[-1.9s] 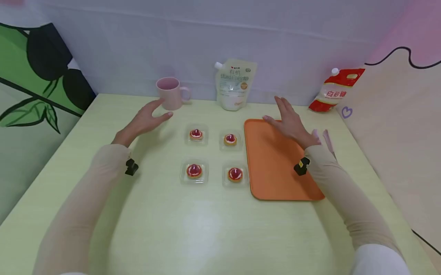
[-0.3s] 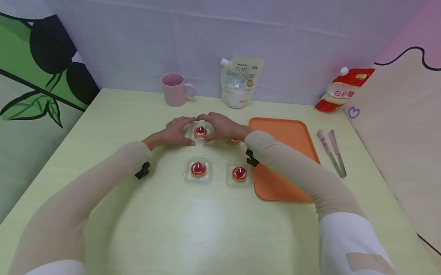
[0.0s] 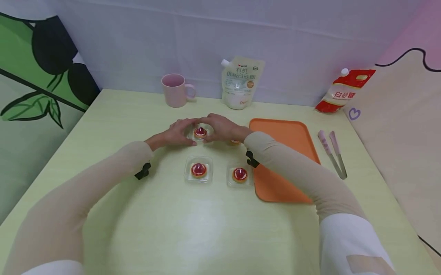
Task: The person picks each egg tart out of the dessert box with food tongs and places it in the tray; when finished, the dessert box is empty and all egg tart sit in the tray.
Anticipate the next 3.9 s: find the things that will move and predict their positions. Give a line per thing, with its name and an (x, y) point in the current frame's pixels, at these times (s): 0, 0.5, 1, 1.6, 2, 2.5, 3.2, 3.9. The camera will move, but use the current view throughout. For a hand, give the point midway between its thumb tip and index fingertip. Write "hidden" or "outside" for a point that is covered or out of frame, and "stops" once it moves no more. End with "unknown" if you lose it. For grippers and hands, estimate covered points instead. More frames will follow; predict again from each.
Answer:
clear plastic dessert box lid: (201, 131) (200, 132) (200, 132) (201, 129) (204, 125) (209, 120) (205, 109) (201, 106)
left hand: (192, 132) (193, 132) (193, 132) (192, 131) (192, 130) (192, 132) (190, 125) (191, 97)
right hand: (194, 131) (192, 133) (192, 132) (194, 129) (200, 124) (204, 119) (204, 97) (203, 94)

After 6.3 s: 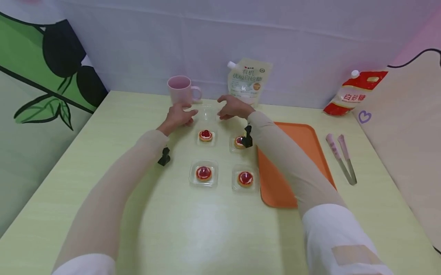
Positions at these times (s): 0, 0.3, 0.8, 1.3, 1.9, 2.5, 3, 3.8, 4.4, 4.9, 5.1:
left hand: (188, 109) (184, 105) (215, 113) (233, 134) (233, 141) (233, 142) (233, 141) stops
right hand: (212, 108) (221, 104) (238, 110) (245, 131) (239, 140) (239, 141) (238, 142) (239, 140) (238, 138) (240, 136) (242, 135)

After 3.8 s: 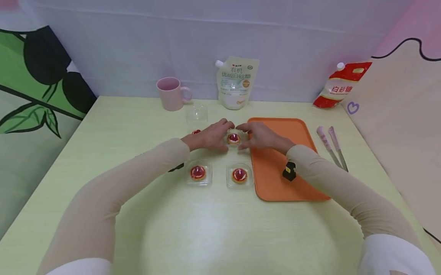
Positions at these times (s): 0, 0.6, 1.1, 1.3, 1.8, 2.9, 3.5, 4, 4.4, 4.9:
clear plastic dessert box lid: (234, 137) (235, 136) (235, 135) (236, 134) (239, 133) (234, 111) (232, 103) (232, 104) (233, 112) (235, 115)
left hand: (225, 138) (226, 138) (225, 138) (228, 137) (229, 136) (224, 104) (217, 98) (216, 101) (217, 110) (219, 112)
right hand: (231, 138) (229, 136) (231, 134) (233, 133) (238, 131) (236, 110) (235, 99) (235, 101) (234, 109) (236, 111)

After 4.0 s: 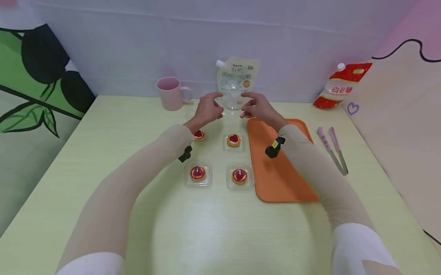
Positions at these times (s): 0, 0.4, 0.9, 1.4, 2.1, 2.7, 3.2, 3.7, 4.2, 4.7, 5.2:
clear plastic dessert box lid: (232, 104) (233, 113) (235, 115) stops
left hand: (216, 101) (217, 110) (219, 112) (220, 113) (219, 99) (204, 127) (185, 148) (187, 163) (188, 170) (191, 171) (191, 170)
right hand: (235, 101) (234, 109) (236, 111) (235, 113) (241, 108) (230, 112) (206, 142) (192, 170) (191, 172) stops

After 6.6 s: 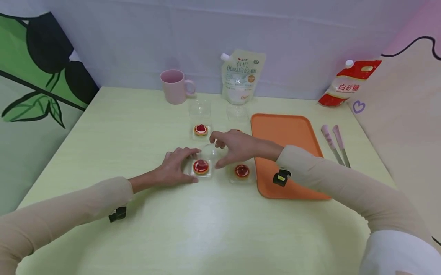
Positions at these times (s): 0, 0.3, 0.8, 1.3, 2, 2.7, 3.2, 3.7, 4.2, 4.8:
clear plastic dessert box lid: (209, 155) (211, 153) (207, 144) (203, 135) (197, 118) (183, 106) (173, 110) (167, 119) (169, 122) (170, 122)
left hand: (193, 165) (193, 167) (188, 148) (192, 130) (183, 109) (167, 97) (157, 104) (152, 114) (155, 118) (155, 119)
right hand: (207, 155) (209, 153) (205, 140) (203, 132) (198, 115) (185, 97) (175, 104) (170, 112) (171, 116) (173, 117)

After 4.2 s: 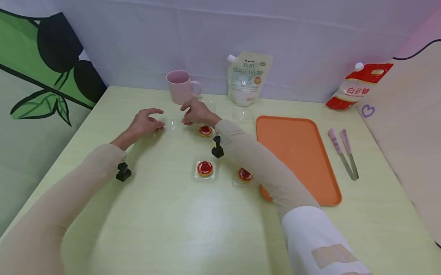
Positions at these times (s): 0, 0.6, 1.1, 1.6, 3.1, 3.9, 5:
left hand: (160, 118) (161, 119) (157, 116) (176, 117) (237, 171) stops
right hand: (176, 116) (178, 117) (188, 110) (212, 109) (245, 173) (242, 174) (241, 172)

